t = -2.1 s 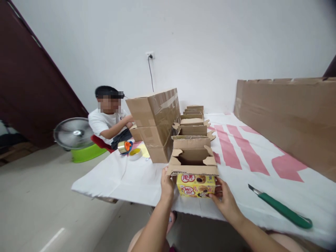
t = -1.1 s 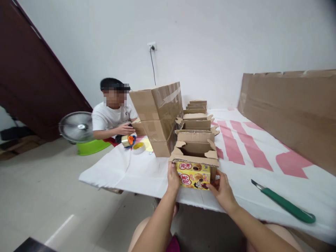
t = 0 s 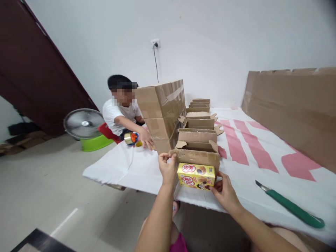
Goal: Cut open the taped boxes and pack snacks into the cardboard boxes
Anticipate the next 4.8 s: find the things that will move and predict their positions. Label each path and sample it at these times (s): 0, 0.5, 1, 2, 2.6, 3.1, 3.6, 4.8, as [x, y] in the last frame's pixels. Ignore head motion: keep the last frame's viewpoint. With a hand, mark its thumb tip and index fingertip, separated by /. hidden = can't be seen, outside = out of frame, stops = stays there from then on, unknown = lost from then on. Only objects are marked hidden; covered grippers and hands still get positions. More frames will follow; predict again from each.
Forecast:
left hand: [174, 154]/[169, 156] [175, 156]/[176, 152] [184, 162]/[180, 153] unknown

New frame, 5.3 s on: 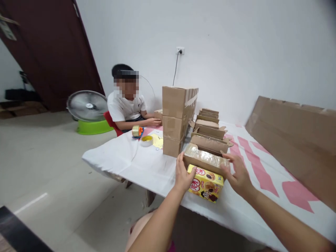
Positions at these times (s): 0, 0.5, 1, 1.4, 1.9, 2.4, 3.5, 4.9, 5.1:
green utility knife: [286, 229] [286, 229] [286, 229] [286, 229] [286, 229] [286, 229] [286, 229] [212, 170] [211, 171]
left hand: [193, 166]/[182, 152] [187, 162]/[183, 153] [185, 158]/[186, 157] [185, 158]/[186, 157] [185, 159]/[186, 158] [186, 159]/[185, 155] [183, 157]/[183, 155] [188, 157]/[186, 155] [187, 157]/[186, 155]
right hand: [222, 166]/[222, 156] [193, 157]/[196, 155] [191, 158]/[190, 154] [193, 156]/[192, 157] [193, 161]/[194, 160] [208, 155]/[206, 156] [255, 188]/[254, 185] [218, 176]/[212, 168] [217, 177]/[212, 169]

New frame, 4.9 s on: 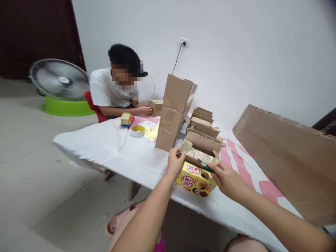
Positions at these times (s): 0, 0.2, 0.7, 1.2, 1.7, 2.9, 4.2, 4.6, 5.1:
green utility knife: [208, 167] [207, 167] [209, 169] [209, 166] [208, 167] [208, 166] [209, 164] [211, 160] [202, 149]
right hand: [213, 173]/[207, 165] [213, 174]/[207, 166] [213, 173]/[207, 165] [214, 169]/[205, 164] [212, 170]/[205, 162] [210, 170]/[203, 164] [211, 168]/[206, 160] [214, 162]/[210, 155] [199, 157]/[201, 147]

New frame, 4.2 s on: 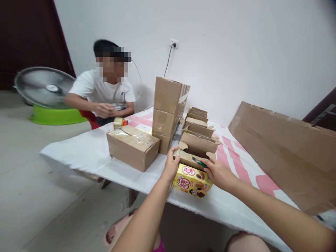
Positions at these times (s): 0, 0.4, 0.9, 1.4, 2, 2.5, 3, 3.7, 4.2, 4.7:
yellow snack box: [192, 181] [192, 181] [192, 181] [192, 181] [192, 181] [192, 181] [192, 181] [193, 180] [194, 173] [196, 169]
green utility knife: [203, 164] [204, 160] [195, 149] [199, 148] [241, 154] [256, 191] [265, 213] [266, 217] stops
left hand: [179, 156]/[177, 148] [179, 156]/[177, 148] [179, 156]/[177, 149] [180, 157]/[178, 149] [180, 157]/[178, 149] [181, 155]/[179, 148] [181, 155]/[178, 148] [182, 159]/[176, 148] [184, 159]/[177, 147] [202, 181]/[203, 172]
right hand: [206, 167]/[201, 159] [209, 161]/[205, 154] [194, 157]/[195, 147] [201, 154]/[199, 148] [232, 157]/[234, 154] unknown

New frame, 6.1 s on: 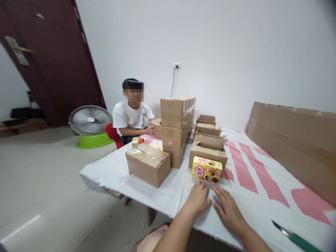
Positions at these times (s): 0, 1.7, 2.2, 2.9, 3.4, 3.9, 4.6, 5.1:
green utility knife: [297, 240] [297, 240] [297, 240] [297, 240] [302, 245] [284, 192] [246, 180] [277, 190]
taped brown cardboard box: [148, 164] [148, 164] [149, 171] [229, 203] [224, 205] stops
left hand: [212, 202]/[210, 189] [206, 207]/[203, 191] [209, 219]/[207, 194] [191, 219]/[214, 205] [205, 185]/[204, 182] [205, 186]/[208, 173] [205, 187]/[204, 171] [205, 186]/[206, 174]
right hand: [215, 202]/[212, 189] [166, 171]/[173, 153] [162, 179]/[167, 158] [257, 232]/[249, 188] [294, 239]/[283, 228] [272, 181]/[264, 171] [221, 187]/[220, 185] [246, 196]/[245, 197]

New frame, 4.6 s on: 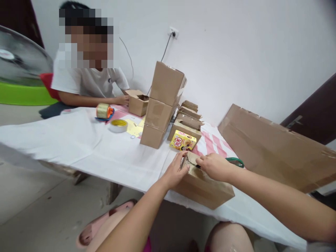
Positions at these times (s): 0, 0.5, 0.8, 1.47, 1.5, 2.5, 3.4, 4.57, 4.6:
green utility knife: [225, 162] [245, 170] [256, 176] [268, 182] [268, 182] [258, 222] stops
right hand: [201, 167]/[200, 166] [220, 175]/[218, 175] [228, 180]/[227, 180] [236, 180]/[233, 182] [236, 180]/[233, 182] [239, 193]/[237, 192] [233, 177]/[231, 174] [232, 164]/[234, 168] [231, 165]/[234, 169]

